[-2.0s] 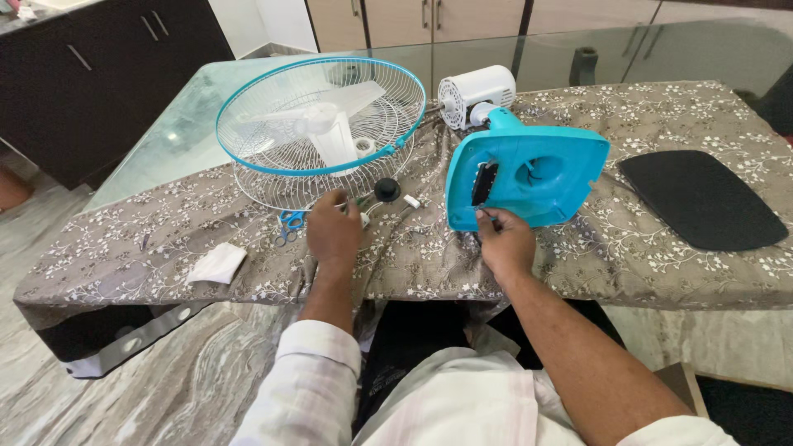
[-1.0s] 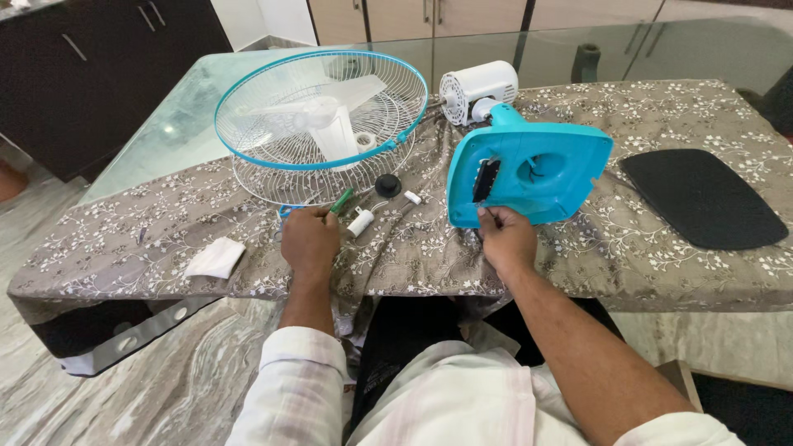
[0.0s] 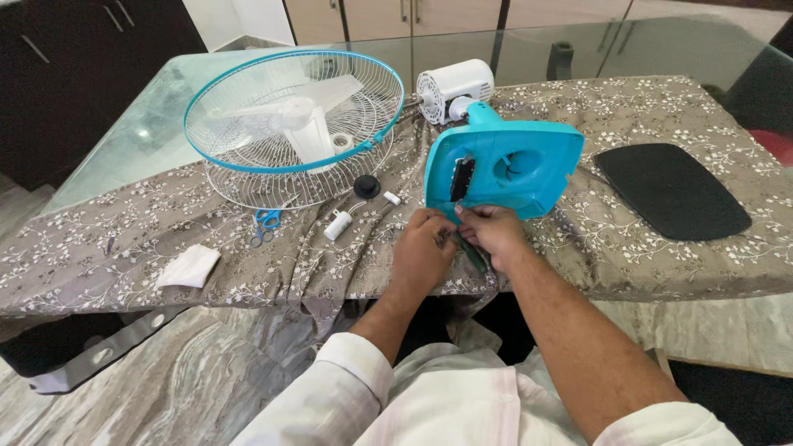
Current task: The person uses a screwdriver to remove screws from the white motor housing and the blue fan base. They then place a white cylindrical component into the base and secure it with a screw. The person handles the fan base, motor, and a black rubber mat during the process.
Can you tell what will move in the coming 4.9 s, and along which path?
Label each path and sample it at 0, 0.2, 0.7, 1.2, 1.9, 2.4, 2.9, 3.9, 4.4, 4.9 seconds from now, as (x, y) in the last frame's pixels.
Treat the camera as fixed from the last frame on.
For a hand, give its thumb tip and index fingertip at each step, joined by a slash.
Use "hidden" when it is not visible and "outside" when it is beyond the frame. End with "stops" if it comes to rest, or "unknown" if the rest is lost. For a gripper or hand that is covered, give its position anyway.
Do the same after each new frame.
left hand: (453, 241)/(450, 228) (443, 220)/(416, 194) (452, 210)/(428, 191) (453, 209)/(432, 193) (454, 206)/(432, 194) (454, 206)/(431, 192) (458, 209)/(431, 197) (458, 222)/(445, 186) (454, 223)/(447, 183) (452, 216)/(400, 176)
right hand: (457, 210)/(459, 218) (456, 210)/(458, 219) (458, 208)/(458, 217) (459, 207)/(462, 217) (461, 205)/(462, 213) (460, 207)/(458, 207) (463, 205)/(457, 210) (471, 219)/(481, 181) (465, 225)/(478, 179) (463, 209)/(463, 208)

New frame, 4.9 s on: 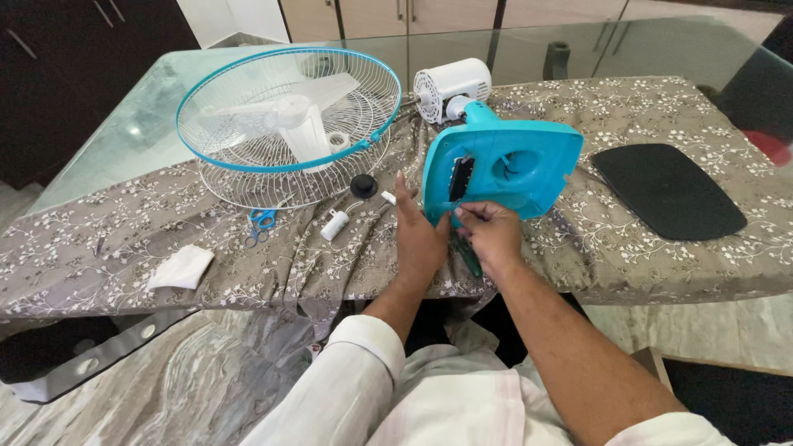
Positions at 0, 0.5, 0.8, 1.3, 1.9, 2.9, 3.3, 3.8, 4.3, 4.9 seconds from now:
green-handled screwdriver: (466, 253) (466, 253) (466, 253) (466, 253) (466, 253) (466, 253) (467, 241) (476, 228) (477, 226) (470, 233)
left hand: (448, 217)/(396, 177) (447, 217)/(400, 177) (447, 215)/(403, 176) (446, 217)/(407, 181) (446, 210)/(418, 183) (449, 209)/(417, 182) (448, 211)/(418, 185) stops
right hand: (459, 210)/(459, 209) (458, 210)/(458, 206) (458, 209)/(458, 206) (457, 208)/(459, 205) (457, 209)/(455, 208) (462, 230)/(464, 219) (467, 253)/(476, 244) (474, 236)/(484, 226) (476, 231)/(486, 226) (472, 230)/(465, 242)

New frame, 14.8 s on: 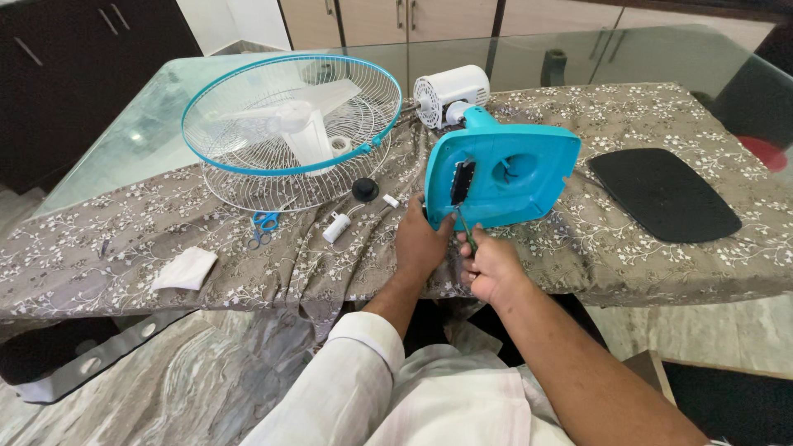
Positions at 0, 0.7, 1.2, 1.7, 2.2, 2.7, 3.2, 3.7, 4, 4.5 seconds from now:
green-handled screwdriver: (470, 238) (470, 237) (469, 236) (473, 238) (505, 233) (508, 232) (507, 232) (504, 232) hidden hidden
small metal screw: hidden hidden hidden hidden hidden hidden hidden (435, 210) (466, 203) (478, 188)
left hand: (454, 214)/(428, 195) (454, 213)/(427, 194) (453, 212)/(427, 193) (451, 213)/(426, 195) (406, 201)/(402, 191) (388, 245)/(385, 231) (385, 232)/(380, 227) (431, 212)/(424, 210) (464, 205)/(458, 204) (477, 190)/(471, 191)
right hand: (477, 225)/(464, 238) (473, 224)/(461, 232) (469, 226)/(462, 230) (472, 223)/(463, 228) (497, 240)/(500, 224) (505, 237)/(510, 224) (505, 239)/(510, 226) (496, 226)/(501, 221) (465, 209)/(457, 204) (472, 195)/(470, 194)

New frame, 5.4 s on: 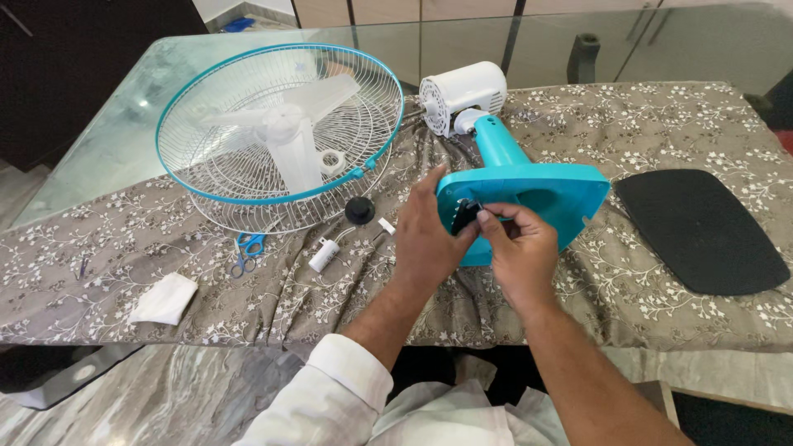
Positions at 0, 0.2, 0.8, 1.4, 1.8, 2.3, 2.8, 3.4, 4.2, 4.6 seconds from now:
green-handled screwdriver: hidden hidden hidden hidden hidden hidden (519, 278) (521, 260) (503, 259) (499, 251)
blue fan base with white motor: (520, 193) (522, 194) (522, 192) (522, 190) (519, 189) (523, 189) (512, 207) (521, 205) stops
small metal screw: (478, 208) (476, 208) (468, 206) (466, 204) (464, 204) (474, 197) hidden hidden (471, 223) (471, 222)
left hand: (480, 221)/(439, 165) (475, 222)/(440, 168) (476, 218)/(447, 175) (473, 217)/(442, 177) (472, 221)/(440, 173) (465, 235)/(423, 181) (472, 231)/(462, 164) (473, 217)/(468, 166) (464, 213)/(466, 167) (467, 213)/(466, 166)
right hand: (482, 214)/(483, 210) (479, 215)/(480, 211) (470, 210)/(475, 212) (467, 210)/(473, 202) (466, 211)/(476, 209) (492, 216)/(502, 218) (523, 298)/(530, 285) (515, 274)/(532, 256) (494, 263)/(500, 242) (495, 257)/(501, 242)

